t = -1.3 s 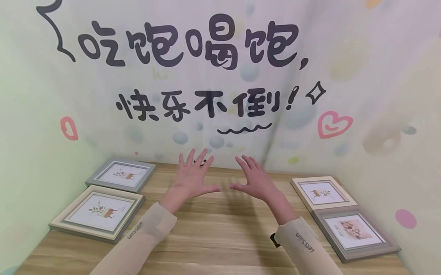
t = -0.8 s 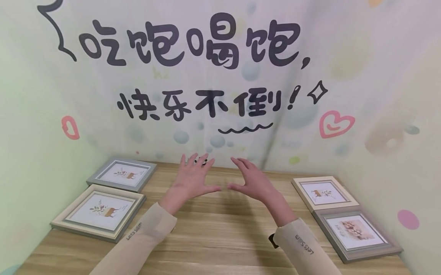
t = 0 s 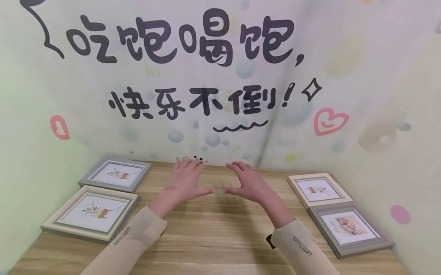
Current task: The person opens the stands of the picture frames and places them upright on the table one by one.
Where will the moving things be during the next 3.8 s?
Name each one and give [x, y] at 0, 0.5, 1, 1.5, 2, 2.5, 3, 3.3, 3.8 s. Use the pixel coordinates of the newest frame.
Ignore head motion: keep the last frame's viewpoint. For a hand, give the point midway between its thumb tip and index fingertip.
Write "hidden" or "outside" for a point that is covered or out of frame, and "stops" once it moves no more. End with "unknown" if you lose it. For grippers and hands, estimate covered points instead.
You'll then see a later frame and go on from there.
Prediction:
left hand: [210, 175] [201, 181] [187, 187] [170, 198] [153, 207] [140, 216] [134, 217] [130, 216] [115, 219]
right hand: [225, 177] [224, 182] [221, 187] [217, 190] [210, 193] [202, 195] [194, 196] [186, 198] [172, 198]

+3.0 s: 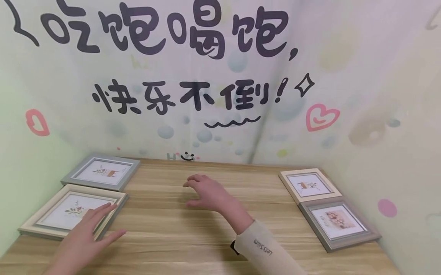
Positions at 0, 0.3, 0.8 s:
left hand: [121, 218] [116, 217] [100, 221]
right hand: [185, 195] [176, 196] [161, 197]

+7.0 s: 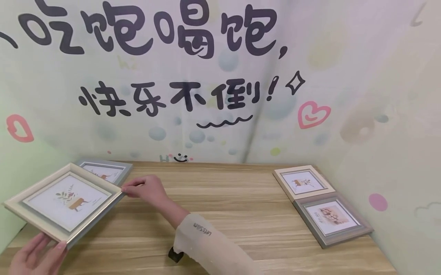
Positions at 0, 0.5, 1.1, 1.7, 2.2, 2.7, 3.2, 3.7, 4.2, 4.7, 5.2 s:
cream picture frame with potted plant print: [67, 202] [82, 188] [106, 174] [131, 165] [145, 160] [162, 156] [180, 153] [195, 153] [197, 156] [196, 157] [200, 162]
right hand: [122, 190] [135, 182] [155, 176] [175, 171] [184, 170] [195, 167] [207, 167] [216, 164] [218, 170] [217, 174] [218, 175]

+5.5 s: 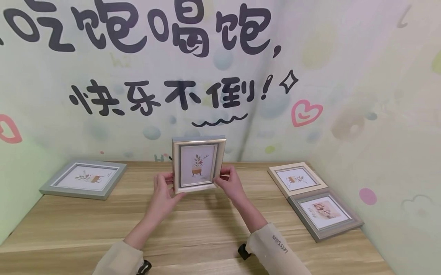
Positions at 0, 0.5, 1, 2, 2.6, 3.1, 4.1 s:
cream picture frame with potted plant print: [198, 164] [200, 171] [203, 174] [203, 174] [203, 174] [203, 175] [206, 177]
right hand: [217, 176] [219, 179] [221, 180] [223, 180] [223, 165] [201, 165] [200, 167]

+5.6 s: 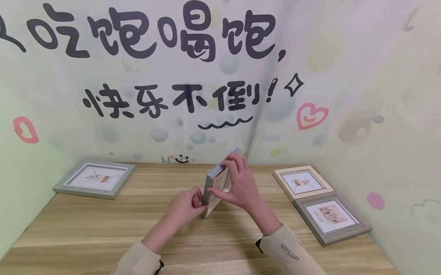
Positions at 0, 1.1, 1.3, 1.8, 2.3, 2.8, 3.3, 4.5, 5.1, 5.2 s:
left hand: [202, 204] [206, 195] [207, 194] [207, 193] [205, 193] [203, 192] [201, 191] [197, 187] stops

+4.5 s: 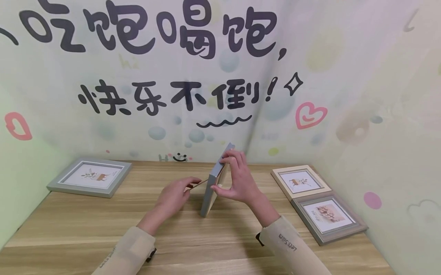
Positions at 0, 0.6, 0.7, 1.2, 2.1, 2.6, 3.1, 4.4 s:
left hand: [195, 186] [195, 187] [195, 188] [196, 189] [200, 201] [200, 206] [201, 208] [203, 203]

